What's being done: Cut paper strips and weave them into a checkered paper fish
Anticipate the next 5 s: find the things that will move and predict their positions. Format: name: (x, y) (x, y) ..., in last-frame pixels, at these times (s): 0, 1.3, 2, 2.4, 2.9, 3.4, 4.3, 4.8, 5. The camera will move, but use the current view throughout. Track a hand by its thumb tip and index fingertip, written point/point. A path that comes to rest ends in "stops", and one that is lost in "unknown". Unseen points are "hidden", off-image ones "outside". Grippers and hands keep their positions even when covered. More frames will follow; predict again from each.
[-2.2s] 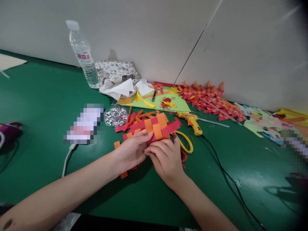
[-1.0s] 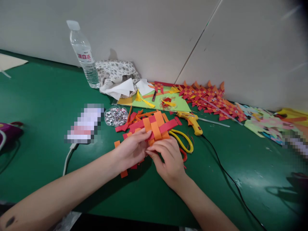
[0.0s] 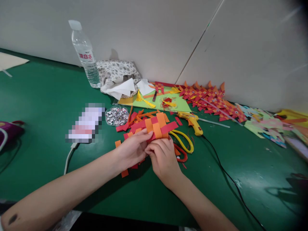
red and orange woven paper piece: (158, 128) (159, 127) (153, 125) (153, 127) (156, 134) (159, 133) (155, 136) (158, 142) (161, 139)
left hand: (156, 133)/(151, 135) (155, 132)/(158, 130) (150, 125)/(149, 127) (152, 126)/(151, 126) (155, 132)/(158, 129) (161, 141)/(155, 136) (161, 137)/(165, 137) (154, 142)/(168, 134) (150, 146)/(168, 130)
right hand: (151, 148)/(148, 154) (154, 152)/(151, 157) (161, 149)/(157, 148) (175, 148)/(168, 146) (172, 135)/(172, 135) (175, 132)/(174, 137) (171, 137)/(177, 133) (166, 141)/(163, 130) (161, 142)/(164, 132)

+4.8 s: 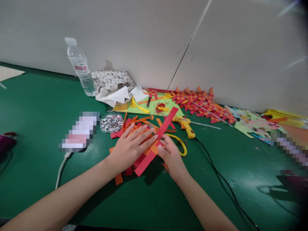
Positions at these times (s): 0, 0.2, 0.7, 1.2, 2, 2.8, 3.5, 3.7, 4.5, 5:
red and orange woven paper piece: (150, 146) (153, 144) (159, 136) (147, 140) (148, 149) (144, 141) (141, 140) (141, 140) (145, 138) (148, 139)
left hand: (146, 147)/(159, 138) (144, 150)/(160, 134) (149, 136)/(151, 128) (147, 135)/(148, 134) (156, 148)/(158, 145) (150, 140)/(151, 137) (150, 139)/(152, 140) (151, 138)/(155, 141) (151, 159)/(154, 150) (154, 152)/(154, 146)
right hand: (156, 145)/(155, 135) (152, 146)/(156, 136) (163, 139)/(169, 128) (156, 144)/(165, 135) (157, 144)/(157, 140) (157, 147)/(161, 145) (142, 157)/(149, 153) (143, 153)/(149, 152) (152, 149)/(151, 147) (150, 146)/(157, 152)

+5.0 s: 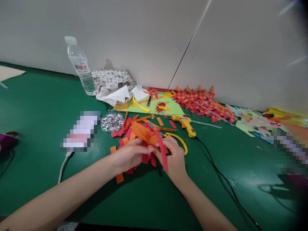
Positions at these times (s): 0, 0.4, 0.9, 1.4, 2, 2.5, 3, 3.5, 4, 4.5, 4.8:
red and orange woven paper piece: (148, 138) (146, 138) (146, 139) (143, 139) (143, 139) (144, 141) (146, 141) (148, 142) (149, 143) (144, 142) (144, 144)
left hand: (154, 151)/(155, 145) (153, 143)/(156, 140) (142, 137)/(148, 135) (148, 138)/(149, 137) (151, 141)/(152, 136) (146, 135)/(150, 136) (152, 140)/(154, 139) (152, 142)/(153, 141) (153, 149)/(153, 146) (150, 153)/(153, 141) (152, 159)/(155, 145)
right hand: (150, 145)/(157, 151) (152, 146)/(156, 149) (153, 147)/(157, 145) (153, 149)/(154, 137) (152, 150)/(151, 142) (153, 150)/(149, 143) (154, 150)/(151, 149) (157, 150)/(156, 149) (160, 148)/(162, 145) (164, 151)/(166, 129) (154, 143)/(158, 133)

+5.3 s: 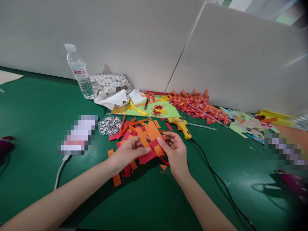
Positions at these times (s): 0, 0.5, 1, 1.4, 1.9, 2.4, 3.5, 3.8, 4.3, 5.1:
red and orange woven paper piece: (151, 142) (153, 148) (154, 149) (148, 150) (148, 151) (150, 145) (146, 139) (146, 136) (152, 149) (151, 143)
left hand: (152, 149)/(152, 141) (149, 147)/(146, 143) (148, 144)/(144, 140) (147, 140)/(144, 139) (146, 141)/(144, 140) (151, 150)/(148, 141) (146, 138)/(142, 139) (144, 136)/(140, 137) (151, 144)/(147, 149) (149, 142)/(149, 147)
right hand: (159, 139)/(163, 135) (154, 143)/(152, 139) (156, 142)/(159, 143) (152, 145)/(154, 143) (148, 149)/(151, 145) (151, 145)/(156, 139) (159, 140)/(167, 130) (155, 143)/(165, 127) (154, 143)/(161, 132) (156, 142)/(165, 128)

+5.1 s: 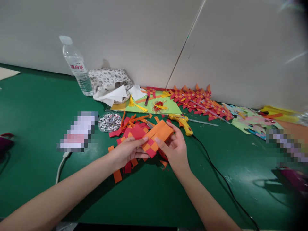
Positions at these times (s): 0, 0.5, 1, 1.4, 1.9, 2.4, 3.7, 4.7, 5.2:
red and orange woven paper piece: (152, 139) (155, 153) (140, 127) (131, 120) (135, 120) (140, 123) (124, 113) stops
red paper strip: hidden hidden hidden hidden hidden hidden hidden (153, 139) (157, 146)
left hand: (150, 139)/(149, 143) (146, 150)/(160, 150) (140, 126)/(139, 134) (130, 121)/(131, 125) (135, 121)/(134, 127) (138, 123)/(140, 131) (126, 114)/(126, 119) (124, 113)/(125, 119) (123, 113)/(125, 120)
right hand: (157, 139)/(166, 124) (161, 136)/(169, 122) (173, 131)/(165, 137) (142, 154)/(138, 144) (139, 156)/(136, 143) (143, 151)/(139, 142) (144, 153)/(134, 147) (159, 138)/(163, 135) (164, 136)/(165, 134)

